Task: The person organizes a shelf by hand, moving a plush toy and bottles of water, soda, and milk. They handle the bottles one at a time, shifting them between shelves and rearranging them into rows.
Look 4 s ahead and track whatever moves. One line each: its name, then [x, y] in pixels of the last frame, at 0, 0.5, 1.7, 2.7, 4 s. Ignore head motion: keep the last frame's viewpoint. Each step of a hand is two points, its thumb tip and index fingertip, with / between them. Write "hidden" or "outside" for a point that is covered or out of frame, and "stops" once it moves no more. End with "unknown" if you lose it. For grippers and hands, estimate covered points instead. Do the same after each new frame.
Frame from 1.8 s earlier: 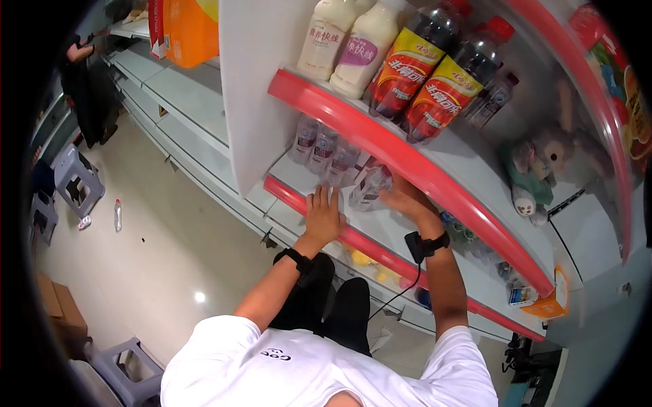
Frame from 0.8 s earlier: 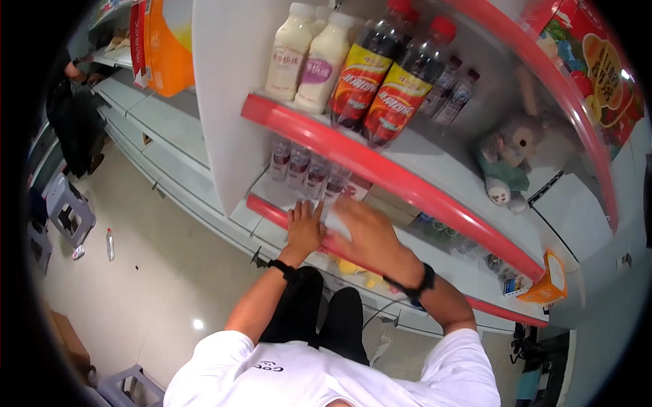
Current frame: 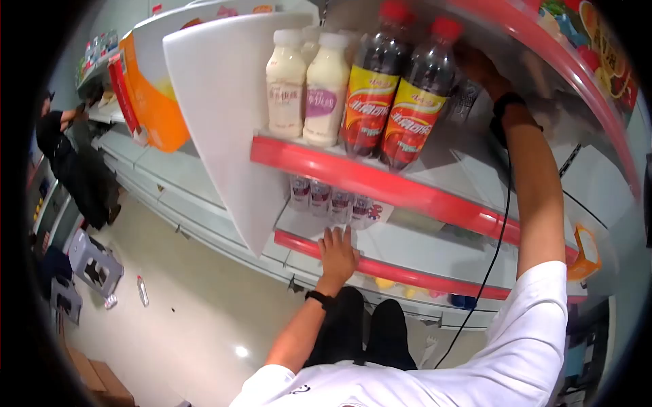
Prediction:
small clear water bottle: [460, 100] [471, 103] [381, 226] [362, 207] [362, 207]
small clear water bottle: [464, 100] [491, 134] [406, 233] [393, 219] [381, 210]
left hand: [353, 250]/[346, 227] [354, 250]/[347, 228] [399, 275]/[387, 249] [392, 264]/[386, 237] [371, 175]/[350, 125]
right hand: [446, 54]/[450, 47] [485, 86]/[493, 76] [385, 215]/[389, 195] [410, 192]/[414, 185] [479, 139]/[490, 97]

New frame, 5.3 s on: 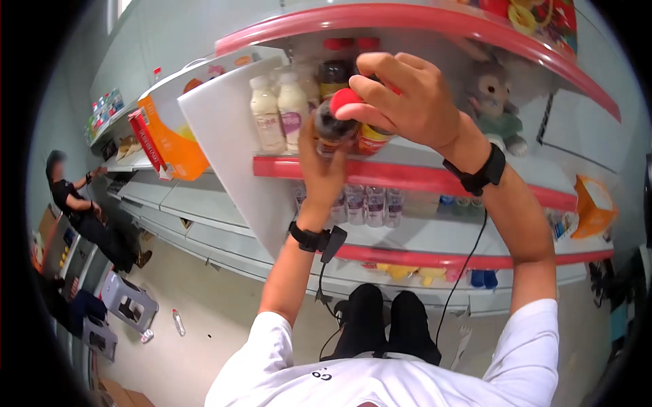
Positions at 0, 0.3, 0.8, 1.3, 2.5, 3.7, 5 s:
cola bottle with red-yellow label: [333, 124] [293, 192] [426, 221] [421, 212] [413, 210] stops
cola bottle with red-yellow label: [375, 130] [486, 172] [464, 251] [465, 238] [441, 215] [431, 210] [431, 212]
cola bottle with red-yellow label: [334, 73] [334, 73] [334, 73] [334, 73] [334, 73] [334, 73] [335, 101]
cola bottle with red-yellow label: [367, 96] [367, 96] [367, 96] [367, 96] [367, 96] [367, 96] [381, 105]
left hand: [346, 145]/[318, 116] [331, 197]/[302, 168] [434, 240]/[428, 213] [429, 215]/[421, 194] [417, 258]/[424, 237] [415, 254]/[406, 228] [373, 242]/[367, 229]
right hand: [351, 112]/[360, 83] [522, 162]/[550, 147] [475, 234]/[487, 232] [466, 215]/[468, 209] [434, 207]/[449, 190] [439, 212]/[447, 204] [331, 62]/[345, 53]

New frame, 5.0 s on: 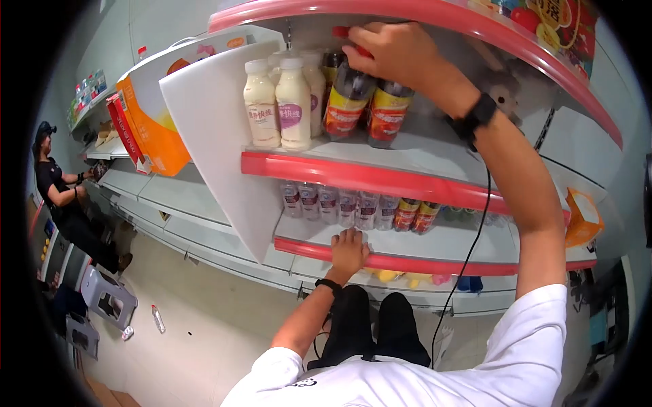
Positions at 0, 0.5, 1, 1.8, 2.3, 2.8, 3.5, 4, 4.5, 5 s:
cola bottle with red-yellow label: [348, 97] [510, 266] [459, 264] [446, 231] [444, 223] [449, 224] [444, 219] stops
cola bottle with red-yellow label: [390, 105] [453, 206] [481, 272] [486, 245] [476, 234] [466, 227] [461, 223] stops
left hand: [365, 246]/[359, 232] [365, 247]/[358, 232] [447, 282]/[446, 264] [451, 254]/[443, 235] [446, 239]/[441, 225] [448, 256]/[448, 235] [439, 256]/[441, 228] [440, 259]/[444, 237] [366, 238]/[362, 232] [365, 241]/[359, 242]
right hand: [349, 52]/[365, 44] [554, 267]/[561, 255] [481, 252]/[489, 247] [489, 221]/[495, 211] [472, 234]/[487, 217] [462, 236]/[475, 219] [454, 230]/[466, 214] [455, 227]/[467, 212] [462, 229]/[470, 223] [346, 89]/[350, 62]

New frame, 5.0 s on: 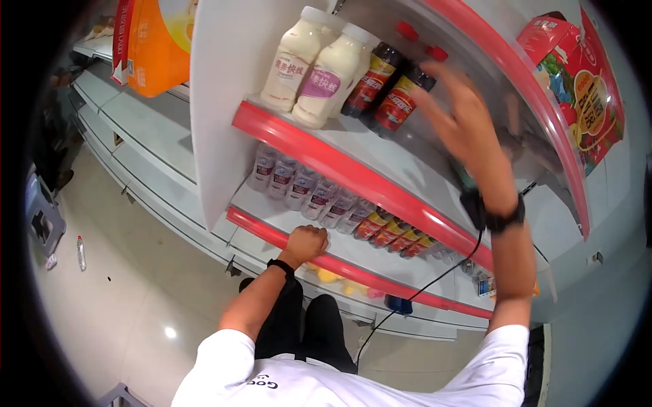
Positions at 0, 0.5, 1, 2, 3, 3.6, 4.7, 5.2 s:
cola bottle with red-yellow label: [374, 76] [376, 78] [402, 110] [465, 319] [442, 266] [432, 261] [426, 250] [430, 254]
cola bottle with red-yellow label: [404, 96] [405, 97] [429, 134] [470, 336] [455, 282] [449, 273] [441, 259] [441, 260]
left hand: [325, 239]/[318, 238] [323, 240]/[317, 239] [325, 239]/[318, 239] [388, 286]/[394, 284] [426, 278]/[426, 277] [417, 274]/[418, 274] [421, 272]/[419, 271] [315, 276]/[315, 251]
right hand: [416, 94]/[428, 70] [398, 31]/[404, 32] [451, 95]/[468, 96] [486, 314]/[497, 315] [464, 259]/[474, 252] [437, 279]/[451, 272] [430, 259]/[449, 253] [428, 267]/[449, 260]

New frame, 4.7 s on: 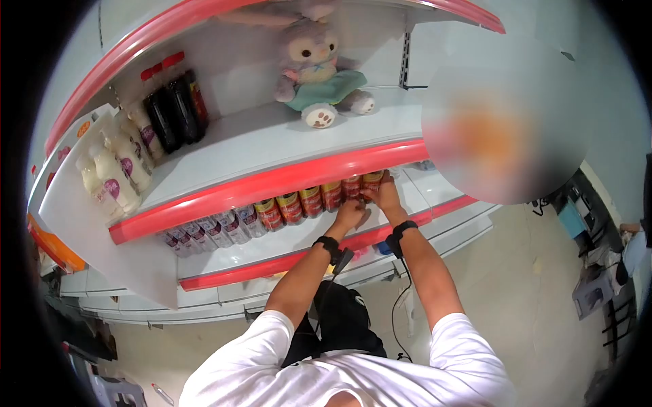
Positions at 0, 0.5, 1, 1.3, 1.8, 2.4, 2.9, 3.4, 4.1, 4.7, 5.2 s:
unlabeled dark soda bottle: [162, 114] [162, 114] [162, 114] [162, 114] [162, 121] [140, 164] [374, 291] [409, 203] [408, 187] [396, 185] [395, 186]
unlabeled dark soda bottle: [184, 106] [184, 106] [184, 106] [184, 106] [183, 107] [182, 164] [414, 299] [428, 211] [431, 194] [412, 184] [415, 181]
left hand: [364, 211]/[363, 210] [243, 293]/[225, 275] [221, 276]/[210, 265] [230, 275]/[220, 267] stops
right hand: [361, 192]/[377, 171] [373, 198]/[388, 176] [180, 231]/[157, 210] [129, 105]/[132, 85] [138, 86]/[151, 75] [118, 138]/[113, 109] [386, 268]/[412, 259] [410, 186]/[418, 173] [413, 155]/[412, 143] [404, 151]/[411, 133] [389, 198]/[430, 178]

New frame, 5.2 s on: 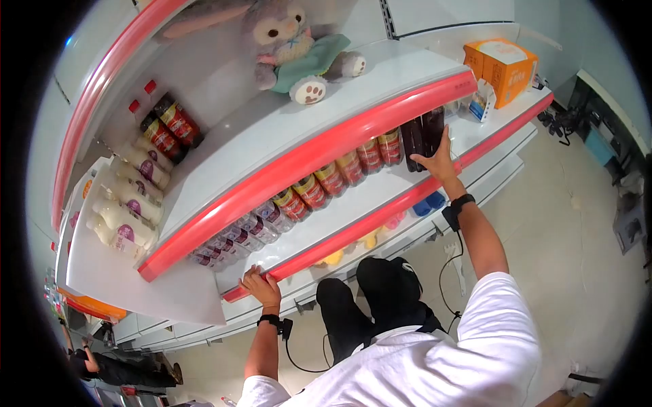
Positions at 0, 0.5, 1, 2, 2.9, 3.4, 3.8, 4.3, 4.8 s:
left hand: [267, 274]/[258, 269] [267, 274]/[258, 268] [344, 239]/[336, 219] [421, 166]/[407, 149] [419, 168]/[415, 162] [422, 169]/[420, 162] [426, 170]/[425, 159] [422, 169]/[421, 161] [422, 170]/[414, 157]
right hand: [411, 157]/[449, 126] [414, 149]/[447, 119] [415, 151]/[445, 120] [420, 151]/[435, 123] [454, 134]/[456, 118] [436, 93]/[432, 83] [417, 93]/[413, 80] [452, 144]/[445, 122] [424, 143]/[434, 121]

